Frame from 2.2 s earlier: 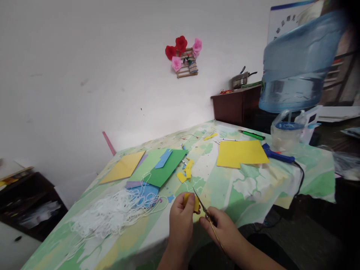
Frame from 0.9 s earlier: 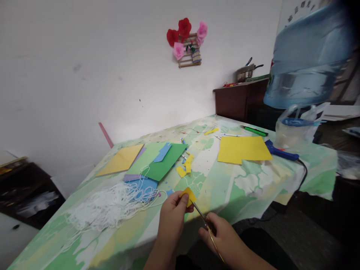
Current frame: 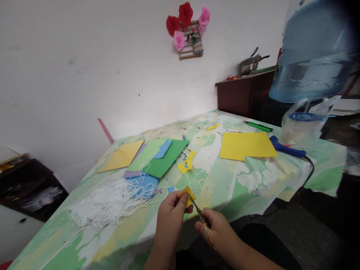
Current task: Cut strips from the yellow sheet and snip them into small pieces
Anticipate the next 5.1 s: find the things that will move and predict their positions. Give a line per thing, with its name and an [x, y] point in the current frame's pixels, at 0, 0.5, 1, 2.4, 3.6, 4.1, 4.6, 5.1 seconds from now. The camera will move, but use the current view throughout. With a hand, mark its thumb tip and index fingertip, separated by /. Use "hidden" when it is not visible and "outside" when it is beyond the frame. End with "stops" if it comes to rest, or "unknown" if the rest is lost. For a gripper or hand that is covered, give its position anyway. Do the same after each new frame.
gold-handled scissors: [202, 218] [202, 218] [204, 221] [220, 184] [211, 208] [212, 210] [211, 210] [214, 207]
small yellow sheet piece: [188, 196] [187, 199] [191, 207] [204, 185] [198, 191] [202, 194] [202, 194] [206, 193]
left hand: [188, 194]/[191, 197] [189, 194]/[190, 201] [194, 201]/[194, 210] [202, 189]/[208, 182] [201, 190]/[202, 193] [204, 192]/[205, 196] [203, 190]/[204, 198] [208, 186]/[208, 197]
right hand: [194, 225]/[203, 228] [195, 229]/[204, 231] [197, 228]/[199, 230] [208, 187]/[207, 186] [203, 215]/[210, 218] [205, 216]/[209, 221] [203, 220]/[209, 224] [208, 213]/[212, 218]

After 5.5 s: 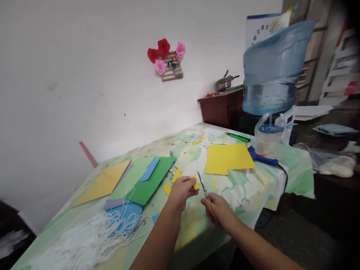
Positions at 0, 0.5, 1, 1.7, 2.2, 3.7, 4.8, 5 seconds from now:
gold-handled scissors: [206, 195] [205, 198] [180, 204] [171, 185] [167, 187] [165, 193] stops
small yellow sheet piece: [195, 183] [186, 199] [169, 224] [163, 194] [152, 188] [149, 189] stops
left hand: [198, 180]/[198, 184] [186, 194]/[185, 195] [168, 219]/[167, 221] [163, 192]/[162, 195] [152, 187]/[154, 189] [148, 188]/[149, 189] stops
right hand: [200, 199]/[206, 207] [195, 200]/[199, 207] [170, 219]/[174, 213] [163, 192]/[166, 190] [163, 194]/[172, 194] [163, 203]/[171, 200] stops

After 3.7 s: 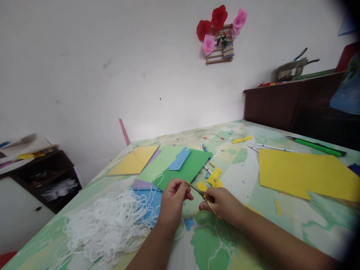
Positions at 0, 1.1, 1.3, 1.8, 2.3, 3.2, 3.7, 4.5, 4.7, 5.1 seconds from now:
left hand: [187, 182]/[187, 184] [187, 182]/[187, 184] [187, 183]/[187, 185] [185, 183]/[185, 186] [189, 186]/[190, 190] stops

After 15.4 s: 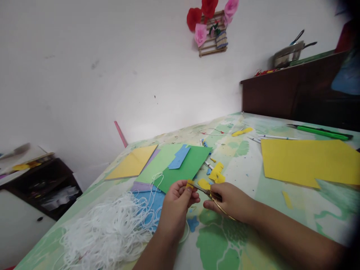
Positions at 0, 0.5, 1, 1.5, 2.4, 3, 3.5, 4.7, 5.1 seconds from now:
left hand: [194, 184]/[191, 184] [194, 186]/[189, 188] [194, 185]/[190, 187] [194, 184]/[193, 187] [194, 187]/[192, 190] [193, 186]/[192, 190] [192, 185]/[192, 189] [194, 185]/[195, 190] [194, 187]/[194, 192]

